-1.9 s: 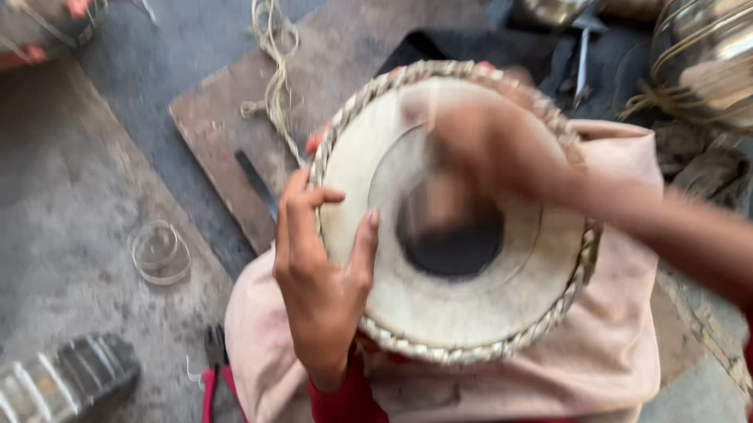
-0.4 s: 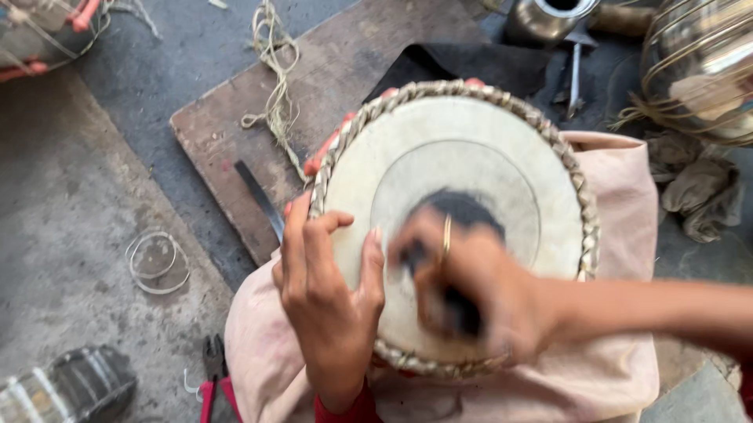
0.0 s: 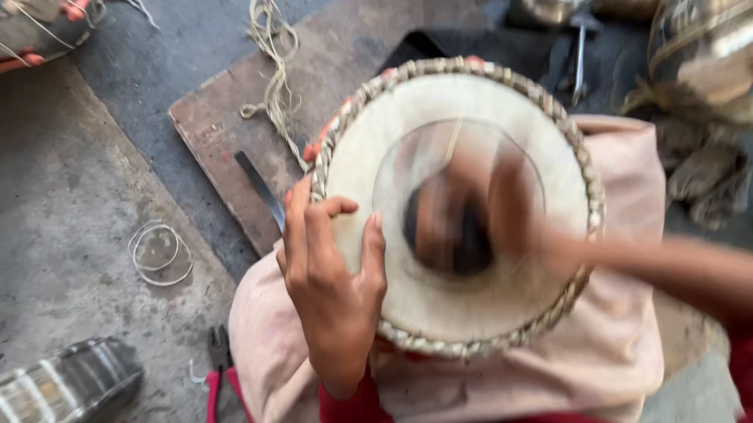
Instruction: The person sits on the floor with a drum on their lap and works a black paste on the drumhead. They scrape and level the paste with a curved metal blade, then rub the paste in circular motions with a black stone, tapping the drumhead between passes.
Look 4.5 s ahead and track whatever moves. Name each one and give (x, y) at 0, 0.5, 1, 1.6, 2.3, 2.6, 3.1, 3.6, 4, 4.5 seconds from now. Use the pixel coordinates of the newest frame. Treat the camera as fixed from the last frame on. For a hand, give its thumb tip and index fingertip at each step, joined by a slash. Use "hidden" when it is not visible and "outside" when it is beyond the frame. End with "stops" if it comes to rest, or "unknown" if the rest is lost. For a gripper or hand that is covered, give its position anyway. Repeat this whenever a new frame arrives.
tabla drum with braided rim: (456, 207) (457, 209) (456, 204) (458, 211) (449, 214) (443, 212) (408, 188) (388, 178) (381, 181) (402, 165)
black polishing stone: (468, 233) (474, 115) (538, 92) (422, 229) hidden hidden hidden hidden hidden hidden
left hand: (374, 225)/(345, 209) (374, 224)/(342, 212) (362, 217)/(332, 202) (469, 260)/(379, 212) (481, 195)/(474, 217) (444, 152)/(444, 153) (370, 134)/(375, 139) (286, 104)/(293, 105) (302, 100)/(307, 99) (354, 113)/(359, 113)
right hand: (453, 272)/(434, 203) (452, 186)/(452, 111) outside/(548, 25) (459, 93)/(418, 123) (537, 78)/(507, 63) (564, 74)/(514, 73) (543, 126)/(500, 113) (516, 97)/(480, 96) (514, 86)/(479, 100) (527, 63)/(486, 84)

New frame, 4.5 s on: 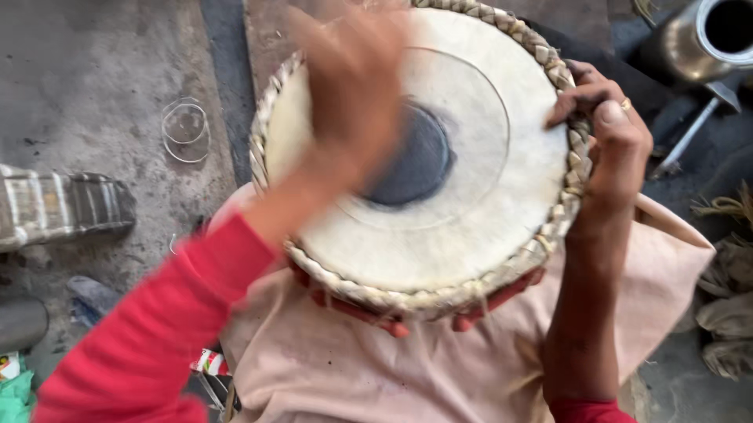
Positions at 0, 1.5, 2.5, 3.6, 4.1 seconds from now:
tabla drum with braided rim: (421, 153) (407, 181) (450, 211) stops
black polishing stone: hidden hidden (362, 292) (488, 289) (430, 209)
left hand: (403, 78)/(408, 80) (318, 113)/(326, 114) (381, 257)/(355, 292) (421, 348)/(376, 276) (435, 326)/(407, 273)
right hand: (601, 107)/(549, 110) (582, 170)/(546, 163) (611, 235)/(591, 226) (519, 243)/(501, 198) (447, 159)/(447, 116)

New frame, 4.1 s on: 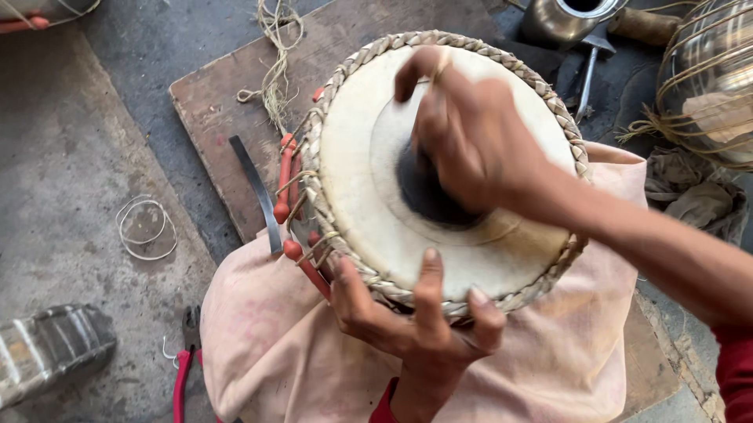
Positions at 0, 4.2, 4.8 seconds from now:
tabla drum with braided rim: (445, 176) hidden (409, 245)
left hand: (472, 290)/(425, 250) (344, 220)/(346, 243) (388, 178)/(380, 190)

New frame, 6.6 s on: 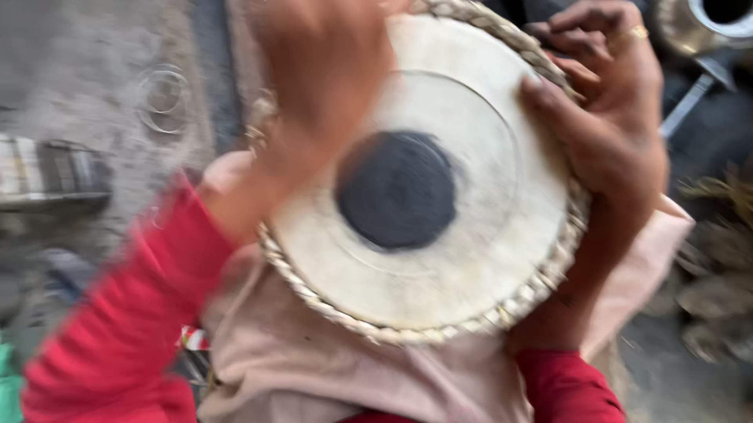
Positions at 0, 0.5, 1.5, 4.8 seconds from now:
left hand: (386, 25)/(371, 17) (400, 157)/(385, 141) (354, 54)/(334, 33) unknown
right hand: (523, 83)/(563, 25) (558, 58)/(563, 27) (645, 49)/(620, 76) (415, 365)/(399, 328)

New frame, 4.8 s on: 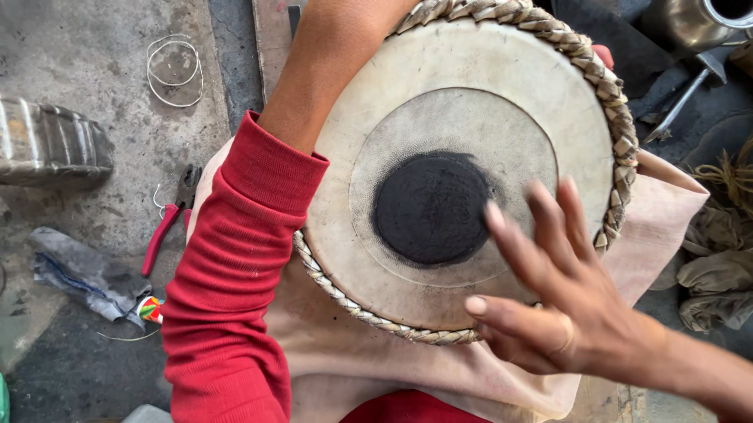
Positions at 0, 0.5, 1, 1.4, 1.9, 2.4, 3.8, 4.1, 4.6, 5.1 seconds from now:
tabla drum with braided rim: hidden hidden (457, 167) (465, 160) (460, 154) (462, 158) (454, 153) (458, 147) (457, 150) (460, 133)
right hand: (477, 324)/(464, 286) (500, 237)/(464, 215) (579, 134)/(574, 61) (579, 126)/(598, 57) (579, 105)/(605, 67) (575, 109)/(603, 73) (587, 107)/(605, 86) (589, 103)/(603, 90) (591, 102)/(603, 88) (601, 90)/(604, 89)

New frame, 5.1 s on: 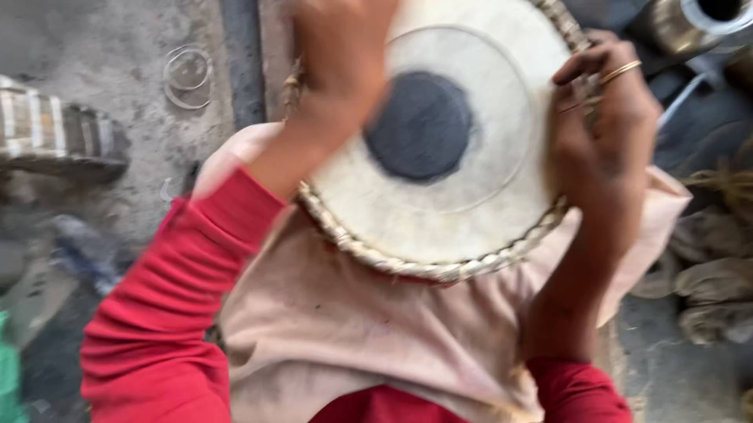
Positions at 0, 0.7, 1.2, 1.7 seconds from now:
left hand: (412, 2)/(394, 46) (319, 47)/(314, 86) (462, 158)/(438, 185) (335, 17)/(330, 55)
right hand: (566, 78)/(567, 76) (570, 75)/(588, 73) (573, 91)/(588, 83) (570, 99)/(569, 90)

